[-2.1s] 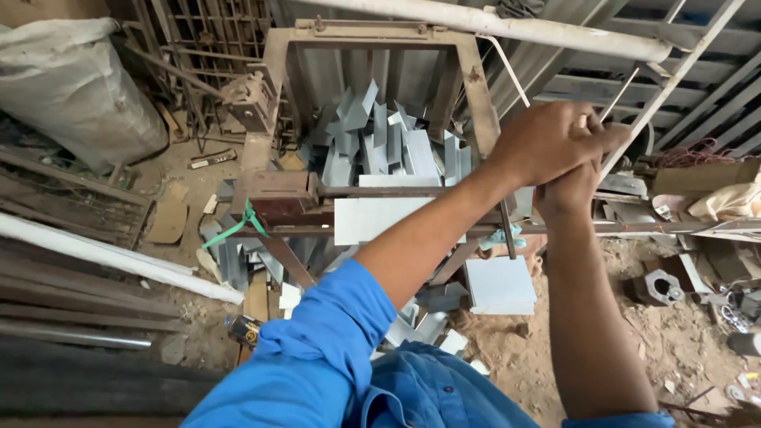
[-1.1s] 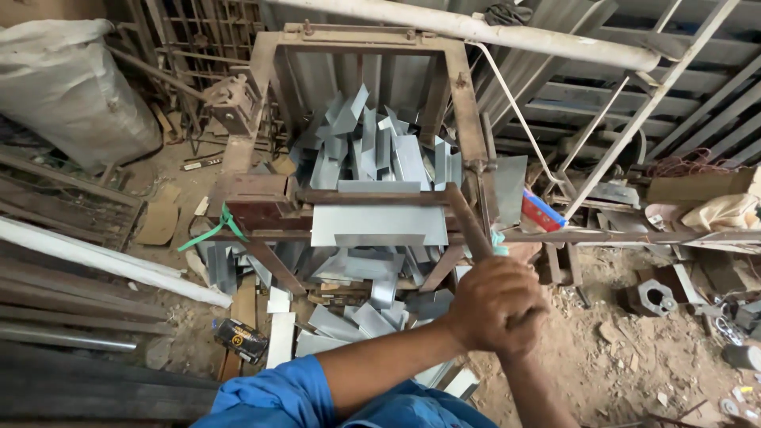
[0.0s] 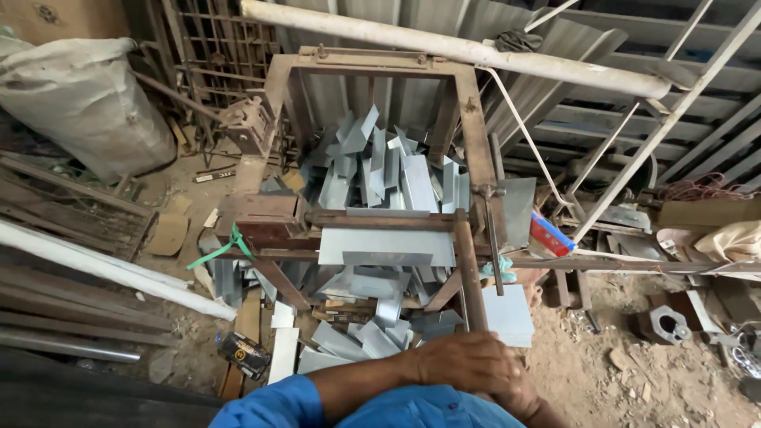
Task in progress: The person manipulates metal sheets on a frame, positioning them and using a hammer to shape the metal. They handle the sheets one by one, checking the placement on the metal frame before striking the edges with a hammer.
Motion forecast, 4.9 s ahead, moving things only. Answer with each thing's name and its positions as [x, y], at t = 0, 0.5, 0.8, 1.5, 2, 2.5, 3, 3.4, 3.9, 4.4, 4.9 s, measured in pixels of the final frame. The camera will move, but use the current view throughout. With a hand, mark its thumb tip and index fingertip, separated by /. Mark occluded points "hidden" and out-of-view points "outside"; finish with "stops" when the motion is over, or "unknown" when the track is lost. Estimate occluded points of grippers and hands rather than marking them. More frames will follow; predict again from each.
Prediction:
bent galvanized metal sheet: [386, 244] [386, 249] [382, 248] [378, 230] [390, 212] [417, 238] [392, 225] [396, 225] [393, 234] [392, 234] [415, 253]
metal bending lever: [472, 291] [466, 281] [457, 282] [482, 240] [476, 141] stops
left hand: [499, 400]/[520, 388] [422, 273]/[415, 241] [409, 274]/[400, 262] [410, 257]/[398, 224] [414, 214]/[407, 185] [379, 255]/[386, 212] [349, 280]/[356, 281] [368, 274]/[372, 280] [366, 271]/[375, 272] [365, 267]/[368, 270] [384, 280]/[390, 285]
right hand: [461, 380]/[462, 362] [437, 339]/[462, 286] [433, 344]/[455, 302] [572, 254]/[521, 243] [433, 228]/[462, 209] [437, 295]/[409, 266] [388, 274]/[373, 253] [392, 308]/[391, 298] [419, 320]/[419, 312] [420, 314]/[419, 311] [463, 238]/[419, 234]

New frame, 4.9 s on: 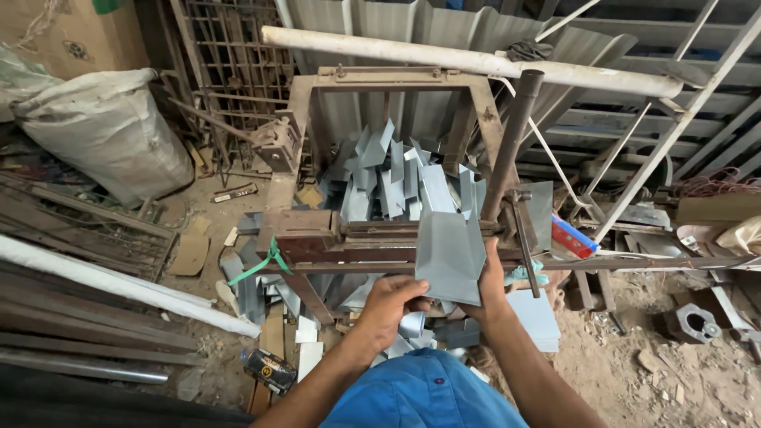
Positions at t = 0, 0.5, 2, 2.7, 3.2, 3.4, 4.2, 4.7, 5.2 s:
bent galvanized metal sheet: [449, 257] [450, 280] [444, 230] [438, 230] [426, 217] [426, 218] [429, 215] [417, 251] [416, 247]
metal bending lever: [511, 145] [511, 145] [511, 145] [511, 145] [511, 145] [511, 145] [524, 155] [506, 301] [501, 299]
left hand: [424, 285]/[429, 289] [401, 310]/[400, 317] [432, 244]/[433, 201] [429, 244]/[434, 201] [421, 223]/[426, 189] [423, 221]/[427, 187] [429, 225]/[426, 186] [430, 272]/[424, 254] [449, 275]/[445, 254]
right hand: [497, 239]/[451, 238] [499, 249]/[463, 237] [452, 217]/[434, 217] [411, 261]/[477, 235] [409, 245]/[422, 202] [408, 244]/[422, 200] [591, 117]/[539, 106] [533, 320]/[520, 297] [507, 341]/[488, 336]

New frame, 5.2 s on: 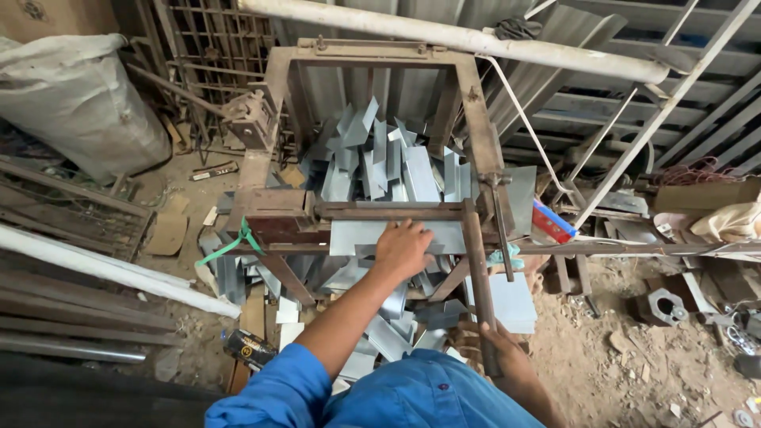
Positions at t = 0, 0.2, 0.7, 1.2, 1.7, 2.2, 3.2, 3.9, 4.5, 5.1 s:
bent galvanized metal sheet: [397, 232] [397, 234] [396, 235] [398, 235] [400, 223] [409, 199] [401, 219] [401, 224] [398, 225] [404, 233]
metal bending lever: [480, 285] [482, 286] [487, 286] [491, 281] [512, 247] [493, 129] stops
left hand: [430, 261]/[426, 239] [431, 260]/[424, 251] [430, 263]/[423, 257] [432, 262]/[424, 254] [427, 247]/[423, 209] [425, 204]/[418, 165] [343, 255]/[347, 254] [384, 267]/[390, 272] [376, 269]/[384, 266] [373, 273]/[379, 262]
right hand: [484, 326]/[466, 321] [494, 320]/[474, 312] [498, 314]/[479, 312] [505, 307]/[484, 305] [578, 228]/[516, 232] [456, 216]/[474, 199] [400, 268]/[385, 245] [441, 282]/[444, 275] [440, 238]/[424, 241] [435, 233]/[417, 231]

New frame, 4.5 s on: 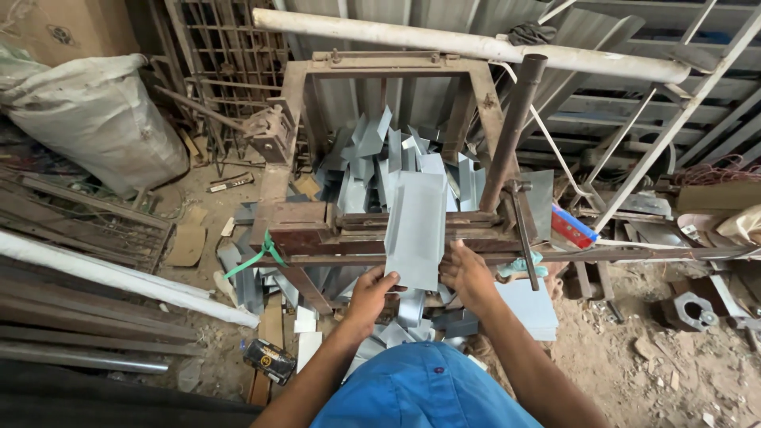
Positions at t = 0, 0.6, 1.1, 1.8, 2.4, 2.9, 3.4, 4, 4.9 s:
bent galvanized metal sheet: [416, 229] [423, 238] [444, 258] [447, 225] [435, 208] [430, 207] [417, 229] [413, 243] [413, 239]
metal bending lever: [512, 133] [512, 133] [512, 133] [512, 133] [512, 133] [512, 133] [529, 238] [498, 284] [497, 281]
left hand: [395, 274]/[403, 271] [394, 278]/[398, 267] [380, 282]/[388, 285] [421, 230]/[436, 198] [427, 224]/[431, 182] [431, 217]/[425, 176] [438, 255]/[427, 207] [423, 271]/[417, 256] [423, 267]/[417, 254]
right hand: [459, 242]/[443, 245] [454, 238]/[435, 236] [478, 243]/[445, 230] [443, 202]/[420, 204] [434, 236]/[449, 227] [540, 114]/[567, 97] [664, 261]/[560, 262] [493, 334]/[501, 325] [491, 332]/[497, 324]

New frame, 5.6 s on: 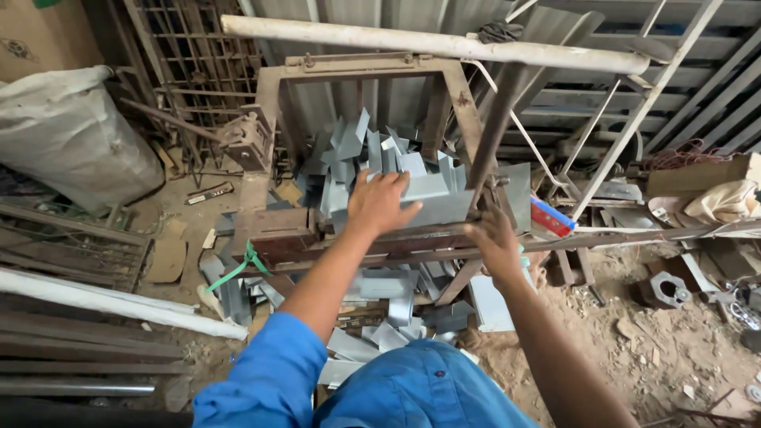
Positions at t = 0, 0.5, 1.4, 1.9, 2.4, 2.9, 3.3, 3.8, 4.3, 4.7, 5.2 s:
bent galvanized metal sheet: [408, 204] [414, 215] [406, 220] [407, 214] [405, 218] [407, 225] [376, 252] [282, 254] [233, 266] [239, 261] [241, 257]
metal-handled hammer: [503, 214] [503, 214] [503, 214] [503, 214] [503, 214] [503, 214] [503, 214] [492, 204] [502, 207] [514, 225] [427, 259]
left hand: [418, 207]/[406, 173] [417, 233]/[411, 187] [367, 236]/[354, 195] [391, 267]/[399, 274] [391, 276]/[395, 283] [397, 283]/[399, 292] [358, 257]/[385, 256] [280, 247]/[301, 239] [242, 268]/[231, 259] [252, 264]/[233, 251] [261, 266]/[224, 254]
right hand: [469, 229]/[490, 206] [453, 223]/[456, 217] [423, 265]/[401, 248] [403, 281]/[399, 269] [440, 306]/[440, 299] [425, 244]/[434, 224] [405, 264]/[398, 249] [481, 219]/[494, 196] [508, 228]/[505, 205] [503, 252]/[522, 235] [449, 297]/[454, 268]

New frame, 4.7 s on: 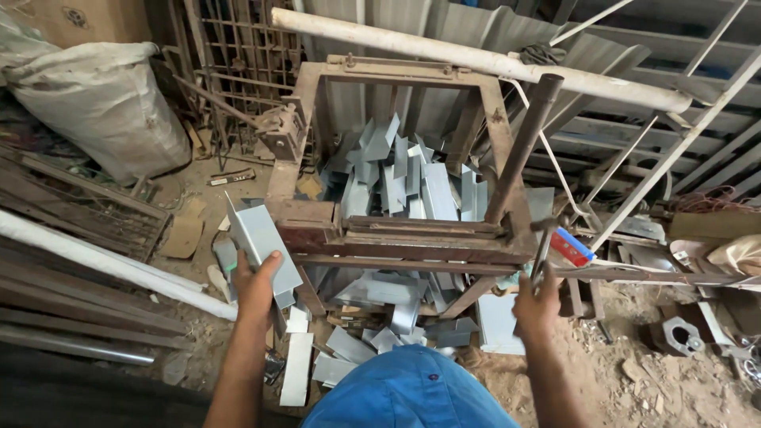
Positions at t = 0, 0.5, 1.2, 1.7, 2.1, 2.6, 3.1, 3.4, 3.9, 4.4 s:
bent galvanized metal sheet: [264, 250] [266, 247] [244, 250] [246, 251] [252, 247] [281, 256] [288, 246] [293, 232] [298, 229] [304, 222]
metal-handled hammer: [542, 253] [459, 276] [341, 228] [329, 226] [323, 230] [358, 214] [320, 181] [347, 215] [350, 210] [348, 218]
left hand: [276, 255]/[259, 239] [284, 258]/[249, 241] [247, 253]/[242, 237] [246, 254]/[242, 237] [255, 247]/[249, 230] [270, 244]/[292, 247] [279, 236]/[305, 241] [294, 228]/[299, 215] [300, 214]/[312, 213] [306, 212]/[311, 202]
right hand: [524, 278]/[545, 263] [465, 316]/[474, 287] [368, 262]/[364, 231] [358, 259]/[353, 229] [354, 264]/[350, 235] [378, 256]/[380, 224] [358, 220]/[350, 183] [368, 243]/[363, 212] [369, 243]/[361, 215] [369, 243]/[359, 219]

